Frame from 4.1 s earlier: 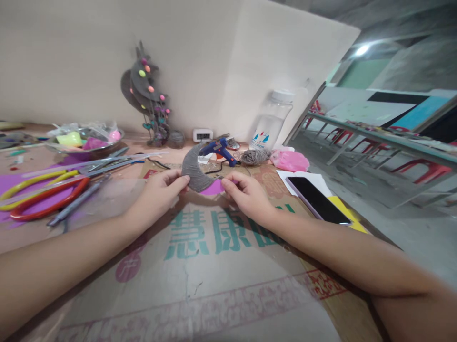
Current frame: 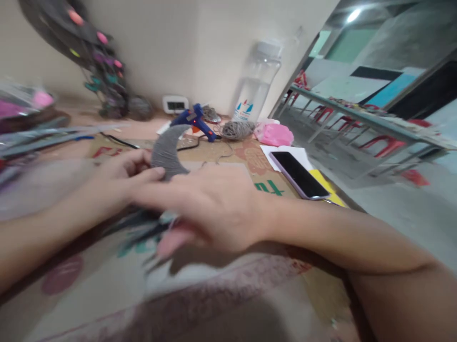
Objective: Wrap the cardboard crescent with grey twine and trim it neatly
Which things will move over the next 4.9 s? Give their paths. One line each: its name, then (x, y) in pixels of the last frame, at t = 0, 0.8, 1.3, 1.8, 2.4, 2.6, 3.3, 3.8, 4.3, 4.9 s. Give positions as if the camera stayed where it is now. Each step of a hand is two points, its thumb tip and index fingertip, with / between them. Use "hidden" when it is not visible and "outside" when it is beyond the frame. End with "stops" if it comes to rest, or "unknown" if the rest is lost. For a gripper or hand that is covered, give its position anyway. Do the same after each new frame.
small pink thread snips: (164, 242) (179, 165) (182, 167) stops
right hand: (147, 247)/(134, 200) (181, 173)/(181, 159) (182, 171)/(183, 161) (182, 171)/(184, 161) (184, 169)/(182, 158) (183, 169)/(186, 162) (184, 168)/(183, 158) (182, 172)/(184, 163) (183, 170)/(183, 160) (182, 172)/(185, 164)

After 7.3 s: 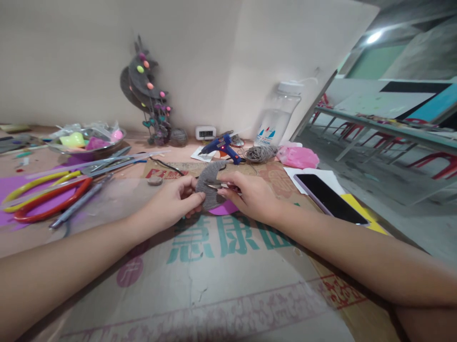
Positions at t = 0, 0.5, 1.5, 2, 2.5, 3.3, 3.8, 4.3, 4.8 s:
twine-wrapped purple cardboard crescent: (207, 182) (207, 183) hidden hidden (198, 174) (202, 178) (207, 185) (210, 182) (216, 195)
small pink thread snips: (220, 186) (219, 185) (312, 133) (294, 148) (267, 168) (228, 188) stops
blue hot glue gun: (221, 146) (221, 146) (221, 146) (221, 146) (221, 146) (221, 146) (221, 146) (232, 130) (247, 155)
right hand: (220, 191)/(219, 179) (221, 190)/(218, 182) (277, 139)/(265, 129) (272, 155)/(255, 145) (256, 175)/(239, 167) (242, 160)/(238, 152) (226, 159)/(229, 147) (227, 142)/(228, 146) (233, 164)/(231, 170)

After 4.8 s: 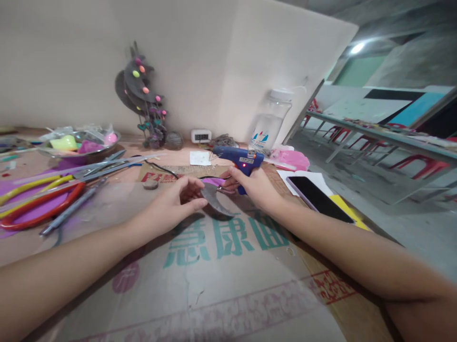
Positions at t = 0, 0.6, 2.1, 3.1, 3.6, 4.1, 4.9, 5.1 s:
twine-wrapped purple cardboard crescent: (211, 198) (208, 189) (217, 200) (203, 183) (210, 173) (201, 164) (187, 169) (182, 171)
blue hot glue gun: (241, 159) (239, 162) (234, 165) (240, 164) (249, 158) (249, 160) (245, 174) (245, 181)
left hand: (206, 199)/(204, 189) (202, 191)/(199, 192) (215, 231)/(232, 221) (192, 195)/(198, 193) (211, 219)/(220, 211) (206, 202)/(200, 175) unknown
right hand: (228, 167)/(226, 173) (226, 172)/(219, 177) (222, 175)/(219, 178) (225, 180)/(221, 173) (232, 173)/(233, 175) (228, 178)/(228, 183) (230, 184)/(228, 190) (233, 194)/(227, 194)

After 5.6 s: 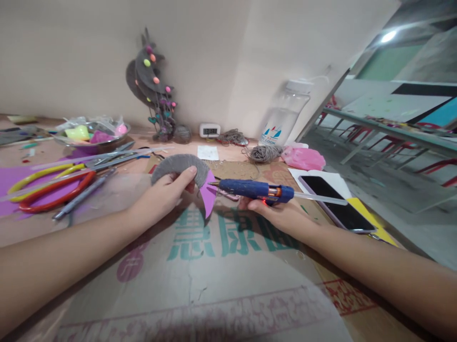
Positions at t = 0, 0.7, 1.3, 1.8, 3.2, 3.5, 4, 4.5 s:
blue hot glue gun: (255, 190) (249, 197) (248, 199) (251, 194) (257, 184) (257, 183) (257, 144) (229, 143)
right hand: (244, 199)/(241, 205) (236, 208)/(245, 207) (236, 211)/(245, 210) (241, 205)/(244, 204) (243, 193)/(243, 190) (244, 190)/(242, 189) (249, 153)/(248, 158) (228, 150)/(233, 149)

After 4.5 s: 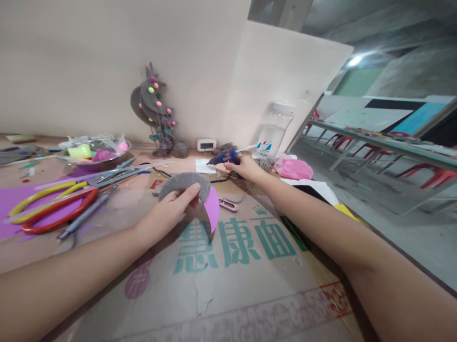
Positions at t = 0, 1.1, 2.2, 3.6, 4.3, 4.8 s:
twine-wrapped purple cardboard crescent: (197, 182) hidden (201, 187) (207, 200) (207, 196) (206, 190)
right hand: (225, 164)/(229, 162) (232, 196)/(223, 196) (224, 204)/(225, 206) (225, 203)/(225, 205) (228, 200)/(223, 199) (235, 190)/(235, 197)

